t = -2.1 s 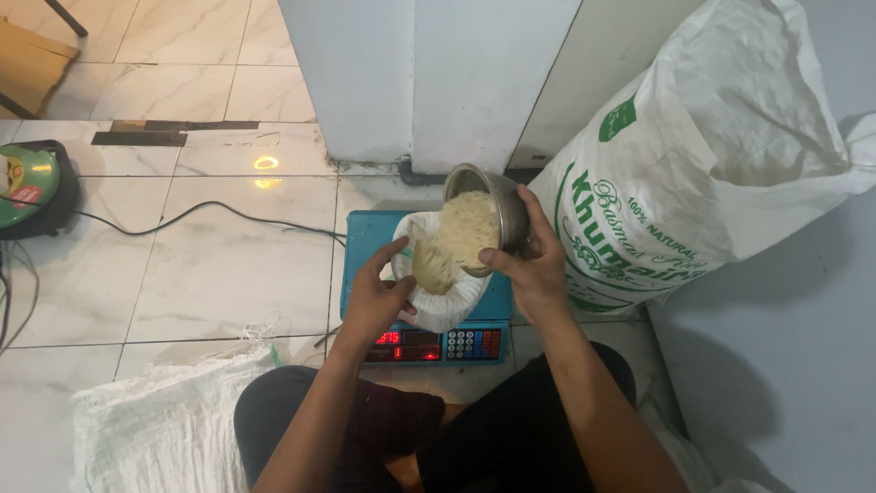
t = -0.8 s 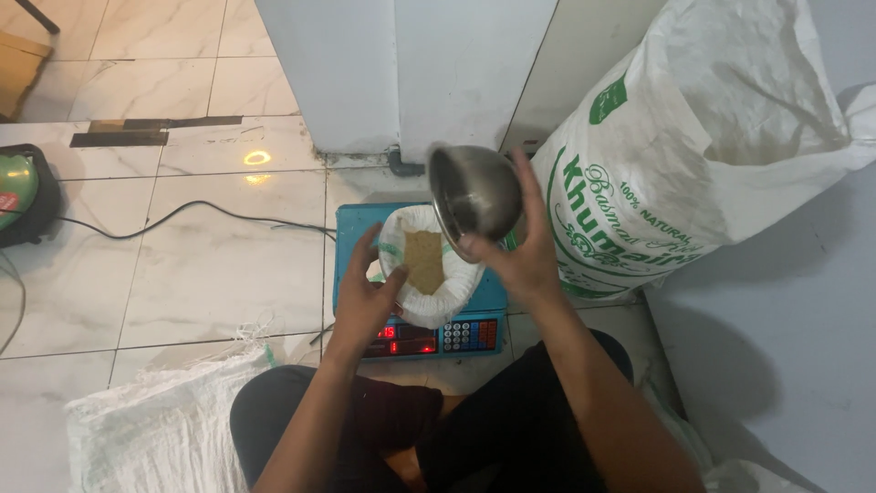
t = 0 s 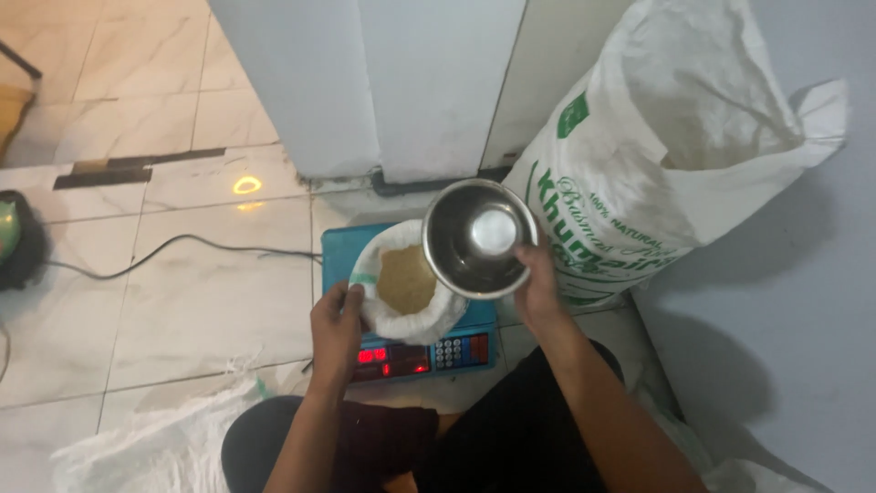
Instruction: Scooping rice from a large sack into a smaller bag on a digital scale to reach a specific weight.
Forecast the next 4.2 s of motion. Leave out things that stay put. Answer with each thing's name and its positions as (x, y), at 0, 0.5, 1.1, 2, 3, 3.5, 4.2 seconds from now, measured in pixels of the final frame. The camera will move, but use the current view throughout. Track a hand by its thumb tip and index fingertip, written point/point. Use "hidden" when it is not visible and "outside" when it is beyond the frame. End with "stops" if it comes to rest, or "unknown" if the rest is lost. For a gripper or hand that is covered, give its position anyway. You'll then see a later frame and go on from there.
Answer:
stainless steel bowl: (479, 238) (669, 100) (622, 129) (719, 39) (453, 226) (451, 230) (445, 226)
left hand: (354, 285)/(361, 282) (377, 276)/(346, 255) (366, 263)/(331, 244) (366, 282)/(356, 253) (403, 308)/(376, 264) stops
right hand: (516, 238)/(516, 191) (703, 81)/(711, 70) (624, 116)/(615, 135) (772, 45)/(712, 34) (466, 228)/(490, 178) (452, 248)/(476, 191) (441, 251)/(465, 193)

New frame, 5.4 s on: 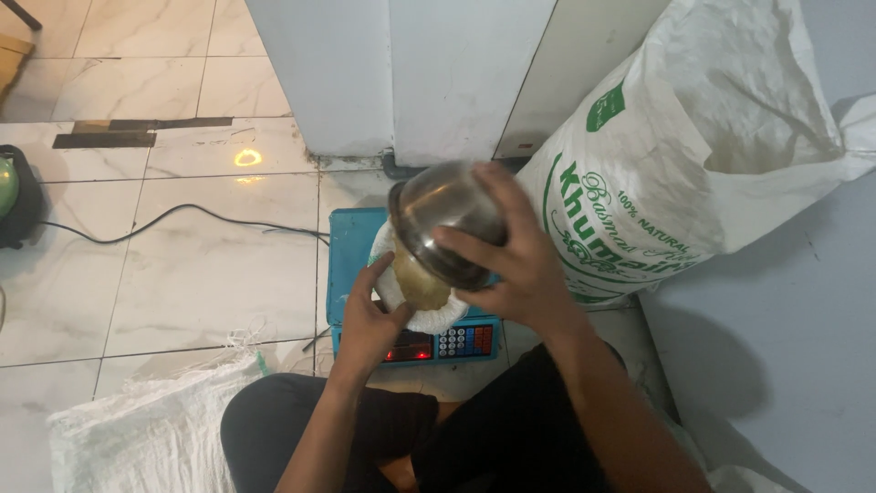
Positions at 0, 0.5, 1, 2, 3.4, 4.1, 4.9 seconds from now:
stainless steel bowl: (446, 223) (711, 91) (733, 72) (811, 10) (466, 222) (461, 228) (459, 224)
left hand: (417, 302)/(393, 252) (400, 289)/(411, 247) (389, 294)/(370, 252) (379, 289)/(374, 251) (421, 305)/(401, 251) (423, 308)/(402, 251) (423, 316)/(401, 253)
right hand: (446, 271)/(443, 237) (748, 84)/(748, 35) (639, 123)/(636, 123) outside (484, 231)/(489, 174) (473, 237)/(476, 183) (471, 235)/(473, 179)

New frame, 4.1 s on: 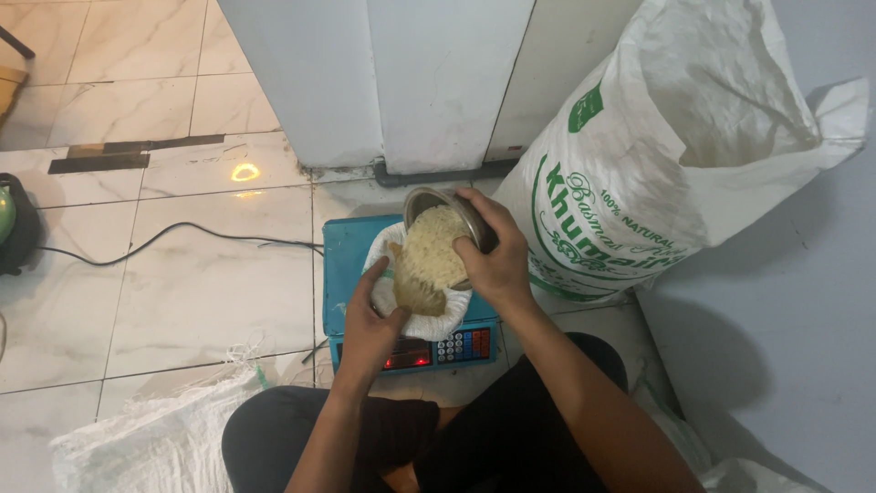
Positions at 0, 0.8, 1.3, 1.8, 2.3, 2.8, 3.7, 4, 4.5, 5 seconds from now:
stainless steel bowl: (449, 234) (445, 230) (444, 222) (437, 238) (683, 82) (674, 137) (692, 79) (756, 14) (478, 230) (461, 246)
left hand: (415, 315)/(392, 259) (415, 323)/(391, 261) (417, 325)/(391, 262) (390, 309)/(387, 254) (403, 301)/(375, 251) (387, 305)/(352, 285) (401, 313)/(367, 278) (396, 308)/(382, 291) (395, 290)/(386, 291) (385, 290)/(385, 285)
right hand: (461, 242)/(461, 189) (458, 240)/(457, 185) (456, 243)/(450, 187) (434, 276)/(430, 256) (721, 80)/(710, 27) (652, 95)/(673, 112) (736, 78)/(719, 87) outside (514, 206)/(484, 196) (456, 255)/(489, 200)

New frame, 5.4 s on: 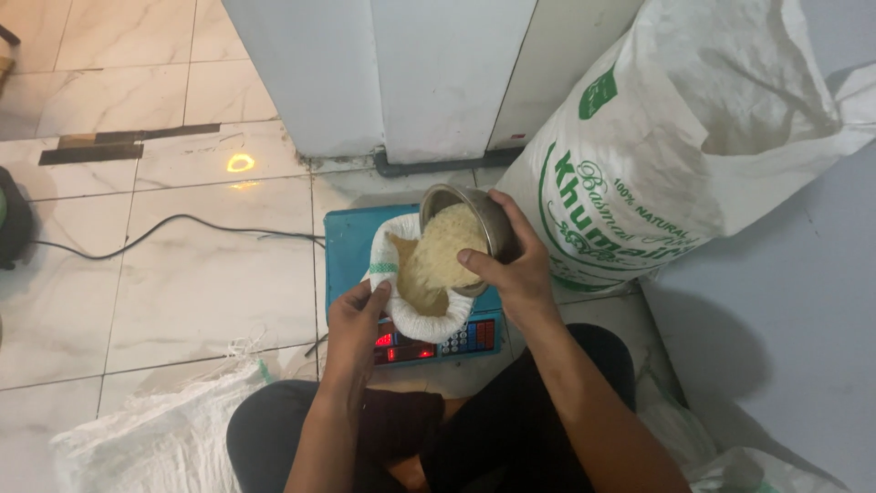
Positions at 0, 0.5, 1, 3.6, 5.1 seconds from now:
stainless steel bowl: (465, 237) (465, 233) (465, 232) (720, 41) (476, 231)
left hand: (391, 283)/(392, 280) (387, 282)/(399, 279) (393, 282)/(391, 277) (338, 308)/(338, 276) (395, 287)/(392, 276)
right hand: (453, 257)/(490, 192) (457, 254)/(482, 194) (442, 260)/(483, 188) (822, 34)/(730, 49) (490, 251)/(513, 213)

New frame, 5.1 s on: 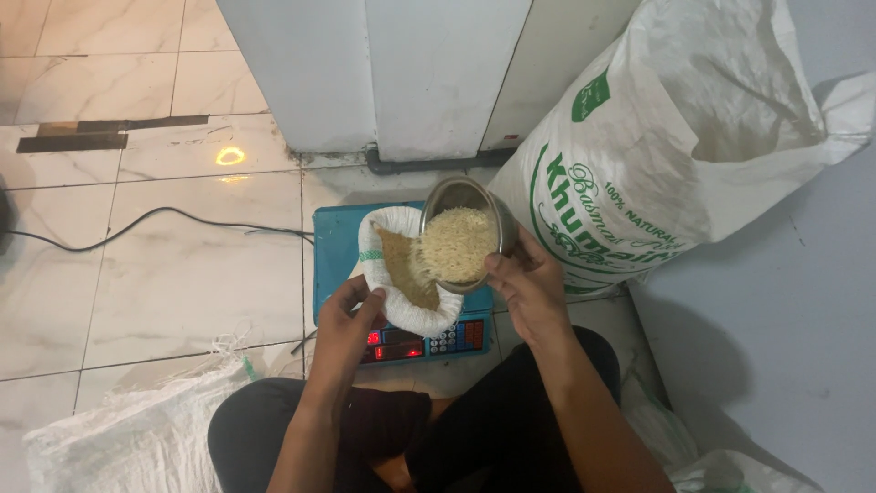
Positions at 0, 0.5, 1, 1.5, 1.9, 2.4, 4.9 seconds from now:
stainless steel bowl: (467, 233) (466, 231) (465, 229) (462, 227) (463, 222) (462, 219) (644, 128)
right hand: (480, 253)/(504, 215) (481, 254)/(506, 214) (474, 256)/(502, 209) (473, 262)/(502, 205) (476, 260)/(507, 200) (471, 261)/(508, 195) (641, 115)/(662, 104)

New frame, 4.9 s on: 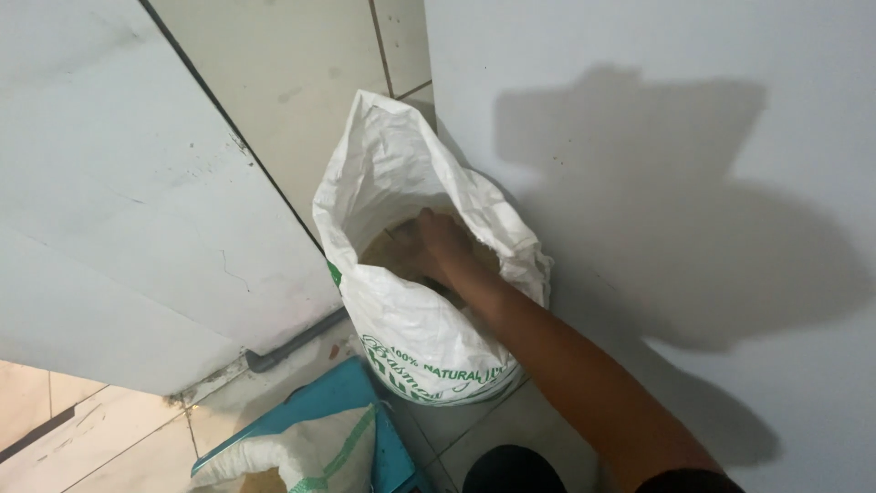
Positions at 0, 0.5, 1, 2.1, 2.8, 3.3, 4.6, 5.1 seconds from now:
stainless steel bowl: (422, 253) (402, 223) (376, 165) (262, 492) (257, 484) (245, 485) (238, 483) (256, 470)
right hand: (408, 248)/(426, 224) (429, 201)/(446, 196) (442, 155)/(409, 145) outside/(299, 433) outside/(304, 417) outside/(295, 416) outside/(292, 411) outside/(305, 410)

